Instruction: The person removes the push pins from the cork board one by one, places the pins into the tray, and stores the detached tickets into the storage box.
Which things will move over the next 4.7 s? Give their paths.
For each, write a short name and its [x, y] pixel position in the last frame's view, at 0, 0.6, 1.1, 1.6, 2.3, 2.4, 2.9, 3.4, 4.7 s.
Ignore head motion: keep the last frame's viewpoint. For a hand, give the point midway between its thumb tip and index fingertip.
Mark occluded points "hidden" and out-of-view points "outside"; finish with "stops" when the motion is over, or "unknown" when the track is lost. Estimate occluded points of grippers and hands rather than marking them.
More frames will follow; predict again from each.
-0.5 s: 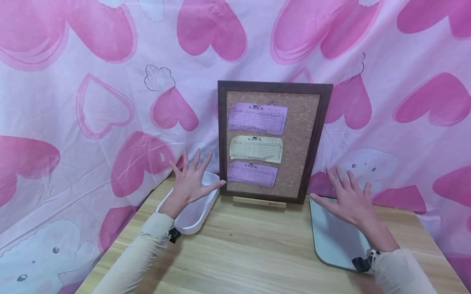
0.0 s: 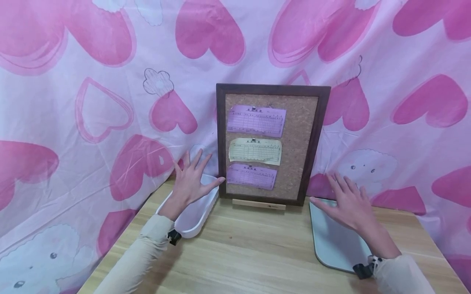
left hand: [216, 167] [216, 145] [223, 127] [231, 115] stops
right hand: [322, 186] [326, 162] [315, 133] [283, 123] [264, 114] [263, 113] [257, 111] stops

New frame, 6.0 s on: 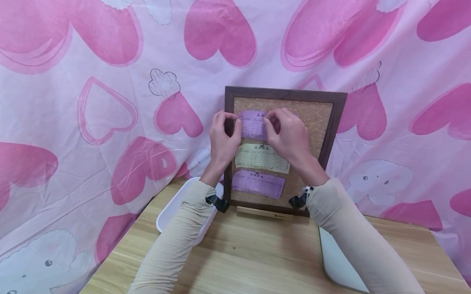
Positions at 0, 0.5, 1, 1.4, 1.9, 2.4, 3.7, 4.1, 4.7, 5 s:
purple paper ticket: [263, 126] [265, 126] [259, 126] [248, 124] [238, 136] [230, 156] [223, 177] [219, 180] [209, 190] [206, 195]
small metal push pin: [265, 118] [275, 118] [298, 124] [317, 133] [331, 146] [341, 165] [345, 196] [344, 199] [339, 206] [337, 209]
left hand: [239, 118] [238, 118] [229, 119] [217, 121] [208, 129] [204, 140] [201, 158] [201, 161] [200, 168] [199, 171]
right hand: [267, 119] [277, 120] [301, 125] [320, 135] [335, 149] [346, 168] [350, 200] [347, 203] [341, 209] [339, 212]

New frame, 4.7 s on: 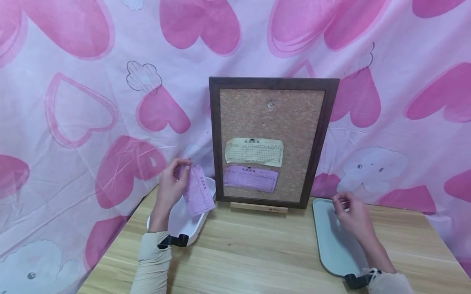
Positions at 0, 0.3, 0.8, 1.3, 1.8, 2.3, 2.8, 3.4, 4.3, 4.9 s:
purple paper ticket: [197, 190] [195, 195] [187, 197] [181, 200] [195, 203] [199, 200] [203, 205] [203, 205] [203, 205] hidden
small metal push pin: [334, 198] [332, 201] [329, 205] [326, 210] [326, 212] [325, 212] [326, 213] [325, 212] hidden hidden
left hand: [189, 166] [188, 170] [178, 173] [178, 178] [194, 183] [197, 182] [201, 189] [206, 176] [223, 145] [229, 143]
right hand: [336, 201] [334, 204] [332, 209] [331, 213] [331, 216] [331, 216] [331, 217] [327, 204] [276, 165] [258, 145]

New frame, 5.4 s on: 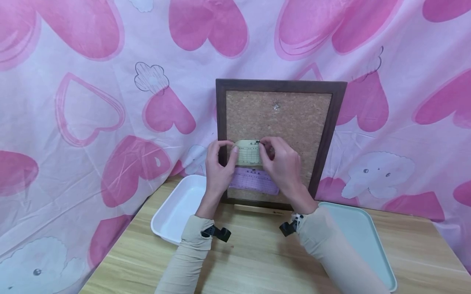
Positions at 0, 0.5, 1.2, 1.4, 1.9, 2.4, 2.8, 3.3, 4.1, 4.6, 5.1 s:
yellow paper ticket: [257, 154] [256, 153] [256, 153] [257, 154] [255, 153] [253, 154] [256, 156] [253, 158] [223, 166] [204, 181] [189, 189]
small metal push pin: [258, 141] [257, 142] [258, 142] [257, 142] [256, 143] [254, 146] [262, 153] [284, 170] [327, 196] [339, 210] [339, 217]
left hand: [236, 146] [235, 148] [233, 148] [233, 147] [233, 146] [232, 146] [232, 148] [226, 152] [196, 160] [179, 166] [167, 170]
right hand: [262, 144] [260, 143] [259, 143] [259, 143] [259, 145] [256, 147] [265, 156] [288, 172] [331, 201] [344, 214] [345, 220]

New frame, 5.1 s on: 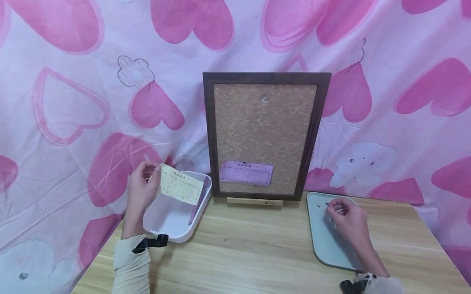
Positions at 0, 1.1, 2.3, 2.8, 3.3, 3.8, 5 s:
yellow paper ticket: [180, 185] [172, 199] [179, 202] stops
small metal push pin: [327, 205] [324, 213] [320, 214] stops
left hand: [157, 167] [167, 179] [194, 168] [212, 166] [225, 167] stops
right hand: [333, 208] [329, 215] [324, 202] [300, 190] [280, 184] [266, 179] [247, 165]

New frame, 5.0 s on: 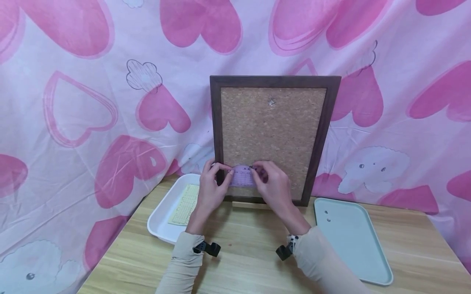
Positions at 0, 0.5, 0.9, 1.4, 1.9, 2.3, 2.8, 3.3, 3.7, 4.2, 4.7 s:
small metal push pin: [251, 167] [250, 166] [251, 167] [250, 167] [250, 167] [250, 167] [250, 167] [250, 168] [249, 170] [252, 172] [266, 174]
right hand: [253, 169] [252, 169] [252, 169] [252, 170] [251, 170] [252, 170] [251, 171] [251, 171] [251, 173] [253, 175] [269, 177]

